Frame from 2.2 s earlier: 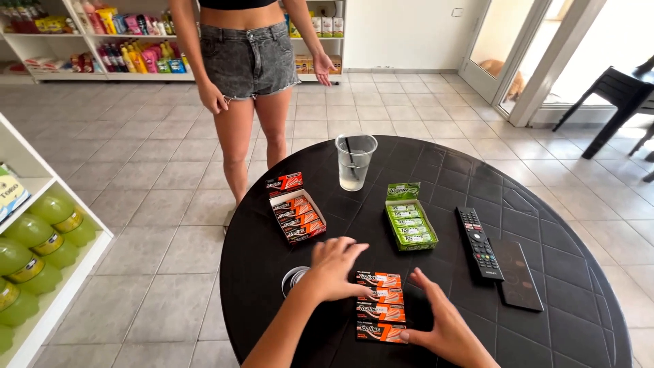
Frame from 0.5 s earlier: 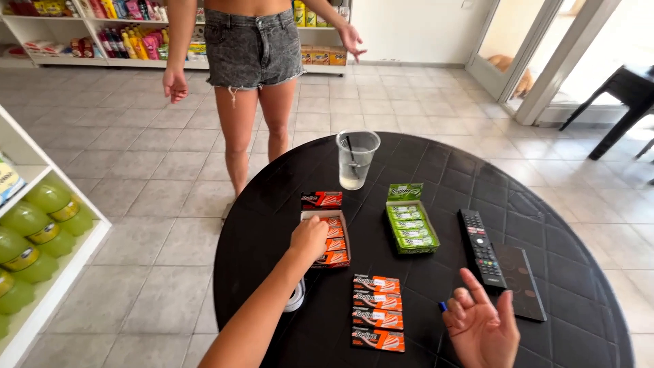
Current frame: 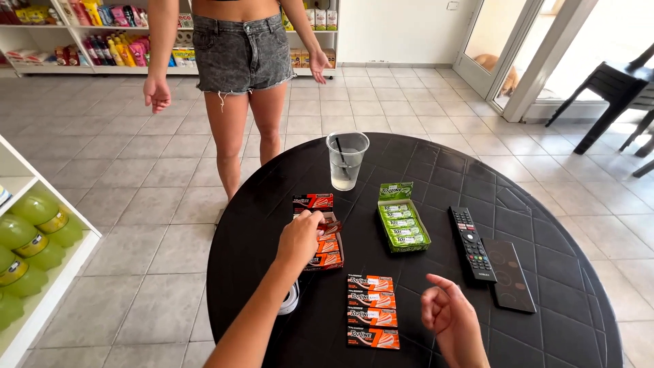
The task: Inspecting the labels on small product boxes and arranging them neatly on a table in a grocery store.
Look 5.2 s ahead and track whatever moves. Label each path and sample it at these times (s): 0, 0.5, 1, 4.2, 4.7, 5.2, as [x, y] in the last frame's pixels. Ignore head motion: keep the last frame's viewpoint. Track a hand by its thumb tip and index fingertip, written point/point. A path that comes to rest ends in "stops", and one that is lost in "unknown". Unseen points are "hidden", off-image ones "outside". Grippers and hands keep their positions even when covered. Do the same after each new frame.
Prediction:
orange and black Topline gum pack: [324, 224] [382, 289] [419, 282] [441, 176] [431, 245] [424, 268]
left hand: [316, 230]/[321, 224] [384, 292]/[384, 280] [398, 299]/[396, 254] unknown
right hand: [449, 287]/[428, 278] [399, 308]/[409, 266] [444, 304]/[463, 262] [470, 202]/[468, 180] [464, 259]/[460, 234] [465, 277]/[459, 252]

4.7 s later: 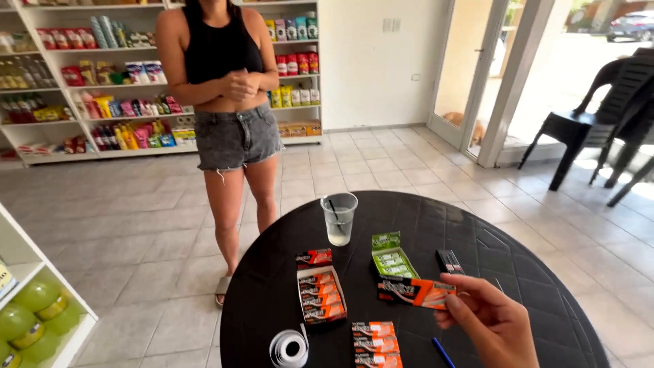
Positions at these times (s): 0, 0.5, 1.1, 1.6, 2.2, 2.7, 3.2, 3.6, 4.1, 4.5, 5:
orange and black Topline gum pack: [417, 292] [412, 314] [404, 315] [399, 312] [390, 306] [391, 307] [365, 325] [357, 330] [346, 295] [346, 292] [370, 306]
right hand: [449, 302]/[442, 279] [453, 319]/[443, 296] [446, 318]/[433, 291] [446, 319]/[435, 287] [435, 312]/[425, 286] [434, 307]/[423, 282] [425, 307]/[412, 299] [473, 298]/[450, 271] [561, 295]/[550, 306] [605, 321]/[596, 327] [597, 300]/[591, 277]

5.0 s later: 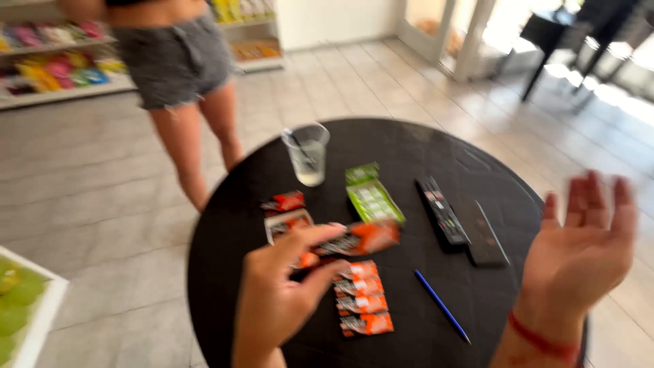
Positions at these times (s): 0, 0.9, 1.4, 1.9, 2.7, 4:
orange and black Topline gum pack: [355, 241] [373, 248] [358, 252] [377, 268] [380, 267] [382, 271]
left hand: [347, 262]/[337, 234] [357, 265]/[349, 233] [380, 273]/[370, 241] [373, 295]/[367, 253] [344, 299]/[339, 252] [345, 298]/[340, 258]
right hand: [608, 209]/[600, 185] [403, 264]/[407, 225] [379, 299]/[387, 229] [408, 280]/[413, 239] [415, 287]/[421, 240] [419, 287]/[420, 242]

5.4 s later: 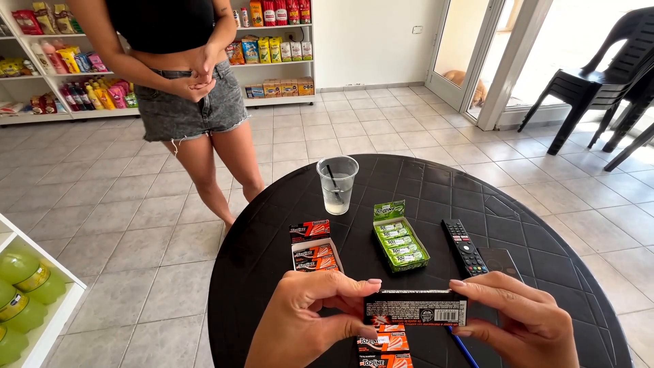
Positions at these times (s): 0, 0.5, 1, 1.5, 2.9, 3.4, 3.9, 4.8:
orange and black Topline gum pack: [415, 309] [415, 307] [416, 308] [417, 307] [417, 309] [414, 305] [423, 291] [406, 337]
left hand: [377, 329]/[377, 289] [376, 329]/[378, 288] [378, 328]/[378, 288] [377, 328]/[378, 288] [377, 330]/[378, 287] [375, 326]/[377, 286] [386, 314]/[383, 271] [334, 264]/[334, 267]
right hand: [454, 330]/[456, 284] [454, 329]/[454, 283] [454, 329]/[456, 284] [456, 329]/[455, 284] [455, 329]/[456, 287] [452, 326]/[452, 280] [462, 304]/[453, 264] [410, 354]/[403, 315]

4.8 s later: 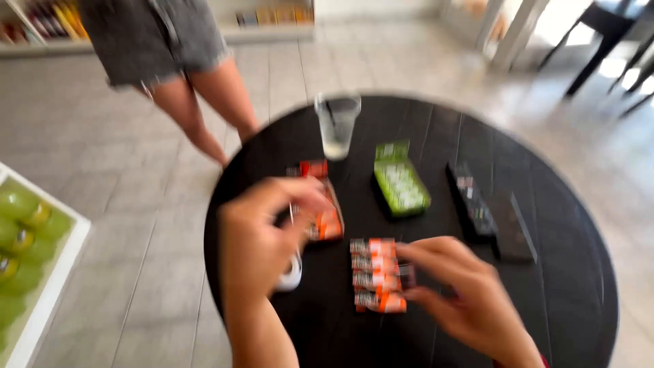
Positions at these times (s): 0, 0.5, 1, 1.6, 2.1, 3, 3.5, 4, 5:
orange and black Topline gum pack: [401, 276] [379, 300] [381, 295] [380, 293] [379, 295] [379, 303] stops
orange and black Topline gum pack: hidden [305, 191] [305, 191] [305, 191] [306, 191] [388, 215] [418, 239] [417, 220] [433, 220]
left hand: [323, 204]/[323, 208] [314, 208]/[303, 215] [397, 238]/[395, 233] [387, 240]/[382, 221] [305, 217]/[309, 217] [390, 215]/[397, 191] [385, 241]/[383, 203] [377, 228]/[375, 194] [375, 223]/[382, 192]
right hand: [404, 291]/[399, 254] [378, 314]/[374, 301] [378, 310]/[375, 299] [374, 310]/[373, 289] [395, 278]/[392, 267] [413, 234]/[418, 184] [450, 254]/[463, 203] [466, 232]/[477, 189] [475, 231]/[485, 191]

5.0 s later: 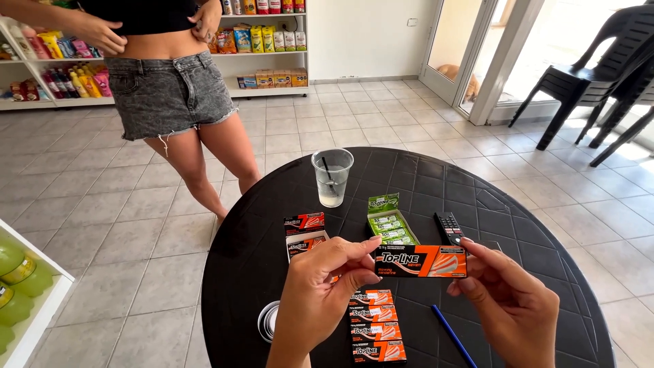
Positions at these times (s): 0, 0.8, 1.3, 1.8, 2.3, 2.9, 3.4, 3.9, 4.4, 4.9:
orange and black Topline gum pack: [420, 261] [420, 262] [422, 266] [419, 268] [421, 271] [415, 283] [408, 290] [414, 262] [368, 226] [393, 259]
left hand: [374, 269]/[380, 242] [379, 274]/[382, 246] [378, 276]/[381, 250] [376, 276]/[378, 253] [382, 286]/[381, 257] [383, 307]/[399, 267] [375, 310]/[400, 273] [391, 269]/[389, 238] [352, 252]/[346, 224] [370, 277]/[365, 249]
right hand: [461, 279]/[466, 244] [462, 278]/[466, 244] [461, 280]/[466, 248] [459, 281]/[464, 250] [461, 280]/[466, 250] [455, 287]/[454, 257] [448, 297]/[443, 265] [455, 281]/[453, 252] [635, 365]/[547, 301] [522, 341]/[488, 264]

